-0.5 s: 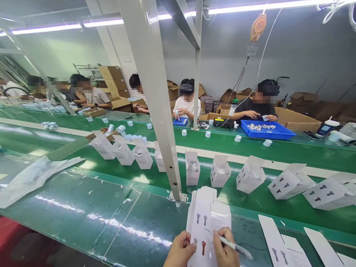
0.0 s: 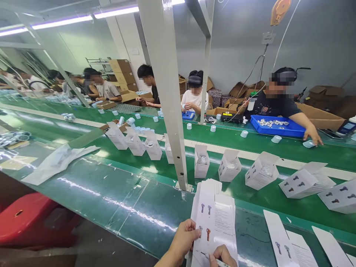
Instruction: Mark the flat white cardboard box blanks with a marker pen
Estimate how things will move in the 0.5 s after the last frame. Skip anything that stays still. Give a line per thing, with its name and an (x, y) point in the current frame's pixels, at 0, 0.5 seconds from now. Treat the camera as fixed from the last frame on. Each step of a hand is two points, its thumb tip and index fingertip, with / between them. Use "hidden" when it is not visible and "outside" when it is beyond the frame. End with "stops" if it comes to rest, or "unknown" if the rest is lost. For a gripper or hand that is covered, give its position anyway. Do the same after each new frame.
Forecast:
flat white printed box blank: (214, 226) (174, 228)
left hand: (203, 229)/(196, 232) (165, 222)/(162, 228)

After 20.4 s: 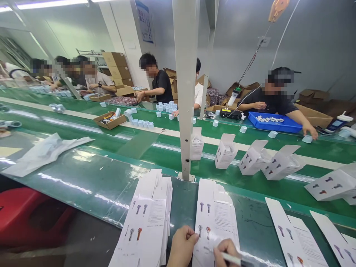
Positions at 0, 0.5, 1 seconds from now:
white marker pen: (233, 259) (238, 245) (242, 233)
flat white printed box blank: (215, 225) (199, 228) (142, 216)
left hand: (196, 236)/(195, 241) (183, 237)/(175, 244) (144, 226)/(145, 232)

